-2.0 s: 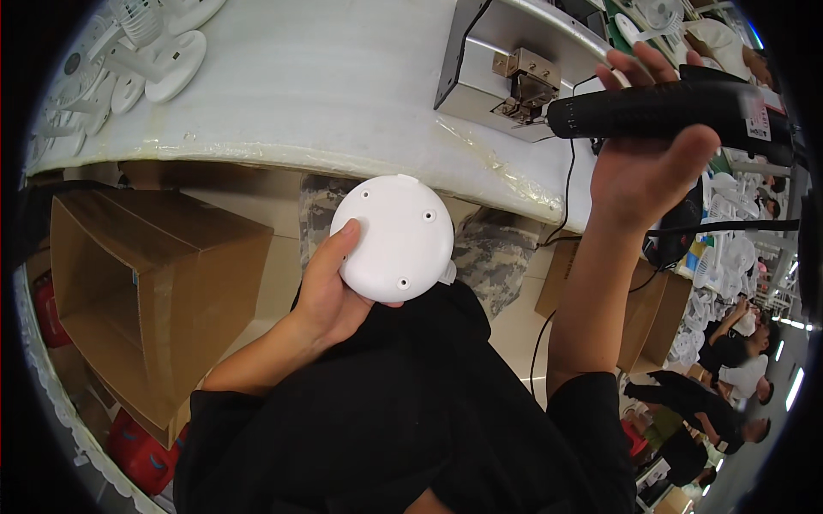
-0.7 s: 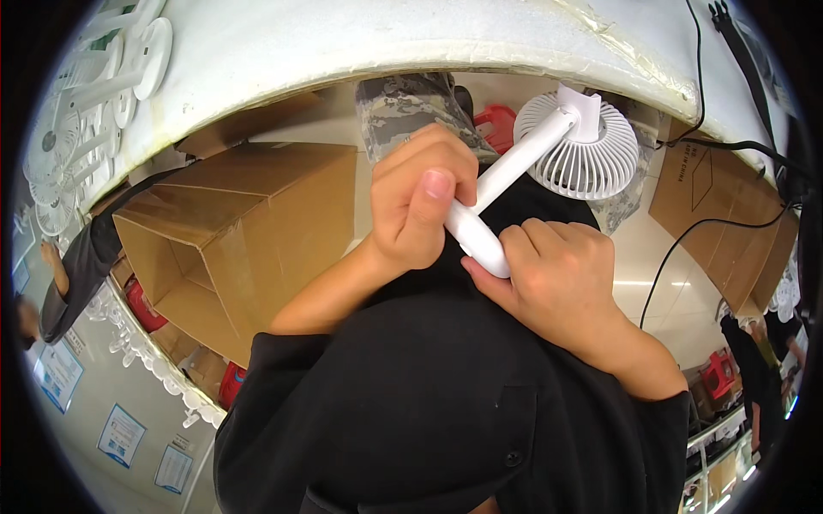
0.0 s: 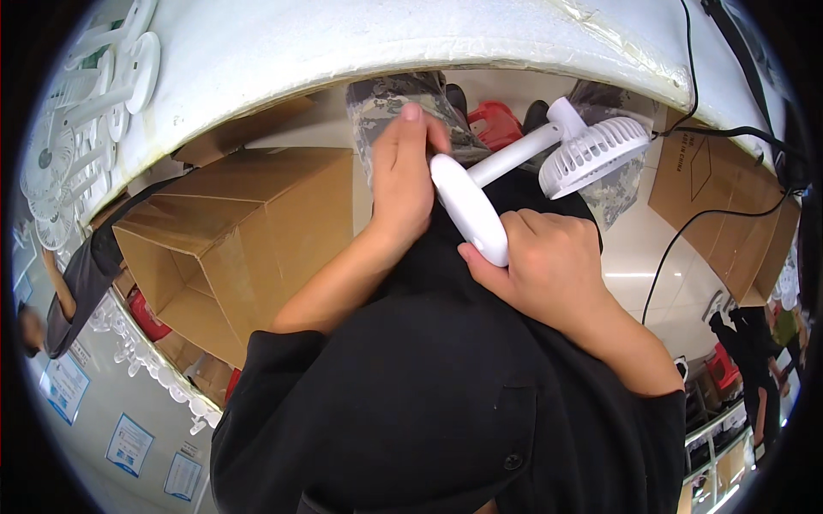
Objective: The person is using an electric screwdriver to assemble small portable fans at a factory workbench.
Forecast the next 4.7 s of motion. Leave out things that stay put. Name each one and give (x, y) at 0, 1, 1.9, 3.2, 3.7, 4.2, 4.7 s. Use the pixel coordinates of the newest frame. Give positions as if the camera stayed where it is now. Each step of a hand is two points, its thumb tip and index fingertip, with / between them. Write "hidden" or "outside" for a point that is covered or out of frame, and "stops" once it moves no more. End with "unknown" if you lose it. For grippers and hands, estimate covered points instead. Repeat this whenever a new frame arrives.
white portable fan: (521, 161) (518, 151) (529, 159) (316, 321) hidden hidden hidden
left hand: (434, 126)/(449, 162) (476, 155)/(469, 178) (502, 155)/(487, 166) (208, 157)/(227, 238) unknown
right hand: (481, 247)/(517, 241) (472, 226)/(509, 220) (482, 215)/(514, 216) (729, 211)/(724, 229) (748, 124)/(745, 90) unknown

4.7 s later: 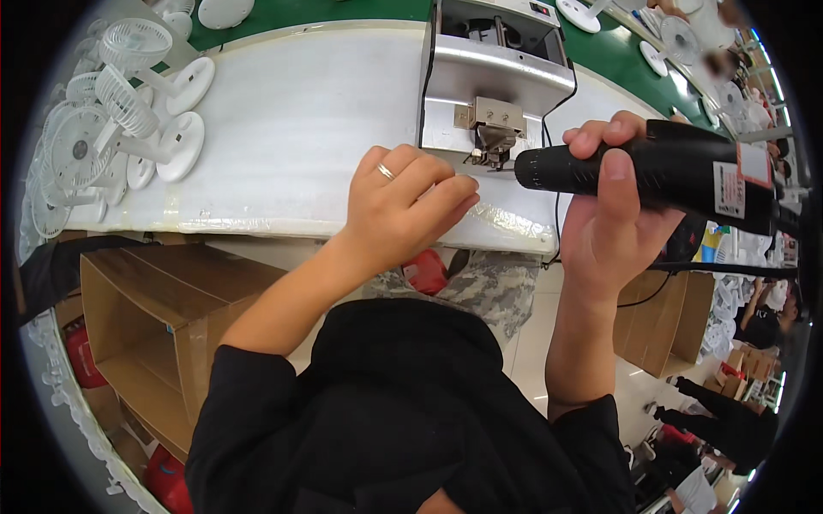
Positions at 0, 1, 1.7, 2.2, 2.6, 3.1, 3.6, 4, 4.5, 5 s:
white portable fan: (583, 10) (583, 10) (583, 10) (583, 10) (583, 10) (583, 10) (583, 10) (583, 10) outside outside
black electric screwdriver: (649, 171) (649, 202) (611, 179) (594, 203) (614, 197) (625, 221) (663, 243) (636, 281) (651, 286) (681, 264)
left hand: (464, 187)/(469, 182) (485, 171)/(485, 171) (520, 145)/(513, 140) (546, 156)/(546, 156) (479, 11)/(466, 11) (524, 27)/(510, 24) (524, 1)/outside outside outside outside
right hand: (617, 158)/(665, 101) (616, 206)/(658, 157) (619, 170)/(609, 133) (570, 167)/(546, 149) (590, 180)/(539, 168) (599, 200)/(554, 176) (630, 246)/(598, 199) (572, 289)/(600, 230) (591, 295)/(616, 241) (636, 287)/(643, 209)

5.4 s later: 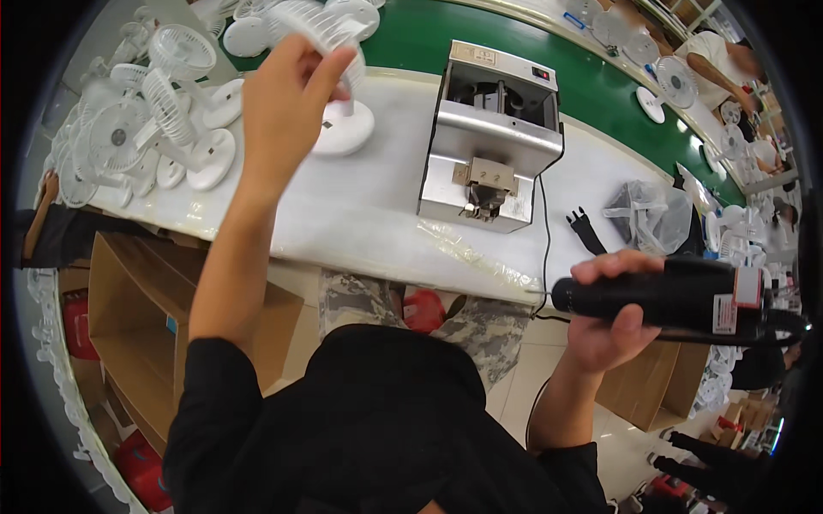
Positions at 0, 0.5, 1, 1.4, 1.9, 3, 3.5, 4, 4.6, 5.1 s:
white portable fan: (328, 75) (302, 82) (302, 82) (302, 82) (301, 91) (382, 305) (396, 282) (395, 278) (386, 284) (395, 281)
black electric screwdriver: (662, 298) (703, 341) (682, 311) (705, 320) (647, 195) (667, 281) (626, 207) (581, 166) (528, 249) (491, 246)
left hand: (357, 54)/(341, 63) (311, 240)/(306, 246) (308, 257)/(305, 260) (350, 224)/(345, 214) (343, 164)/(345, 120) (398, 300)/(391, 274) (417, 313)/(400, 269) (420, 311)/(412, 272) (427, 298)/(426, 263) (435, 297)/(434, 263)
right hand: (629, 310)/(653, 242) (695, 383)/(717, 318) (705, 364)/(691, 297) (710, 359)/(717, 290) (618, 215)/(607, 160) (720, 296)/(716, 183) (746, 218)/(699, 104) (726, 203)/(655, 114) (620, 270)/(552, 144) (534, 288)/(499, 200)

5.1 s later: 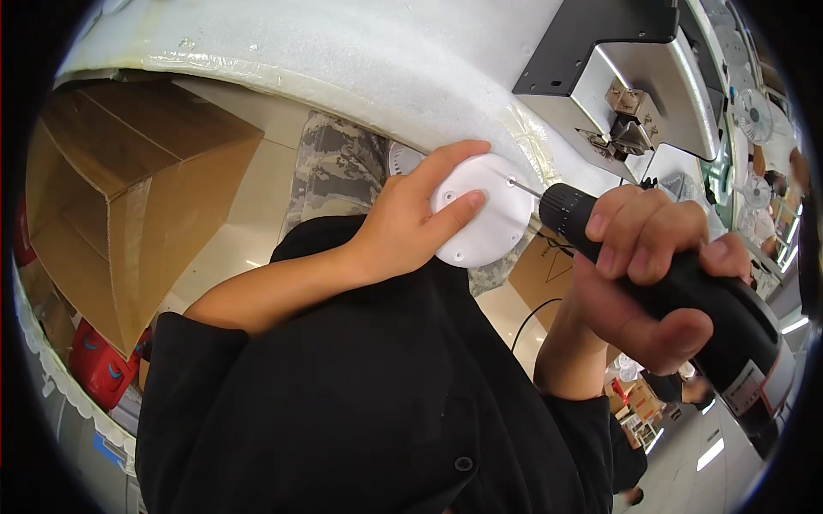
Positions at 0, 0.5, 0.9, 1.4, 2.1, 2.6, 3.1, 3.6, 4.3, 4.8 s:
white portable fan: (480, 209) (457, 212) (480, 227) (490, 226) (489, 224) (487, 233) (469, 200) (475, 209) (493, 205) (495, 202)
black electric screwdriver: (669, 289) (736, 315) (743, 231) (680, 316) (666, 321) (677, 379) (741, 281) (726, 272) (689, 293) (684, 305)
left hand: (471, 202)/(477, 155) (436, 213)/(418, 175) (462, 216)/(454, 208) (476, 225)/(475, 226) (478, 222)/(480, 223) (465, 207)/(456, 187) (449, 202)/(441, 183) (459, 199)/(446, 201) (475, 198)/(468, 217) (470, 195)/(444, 207)

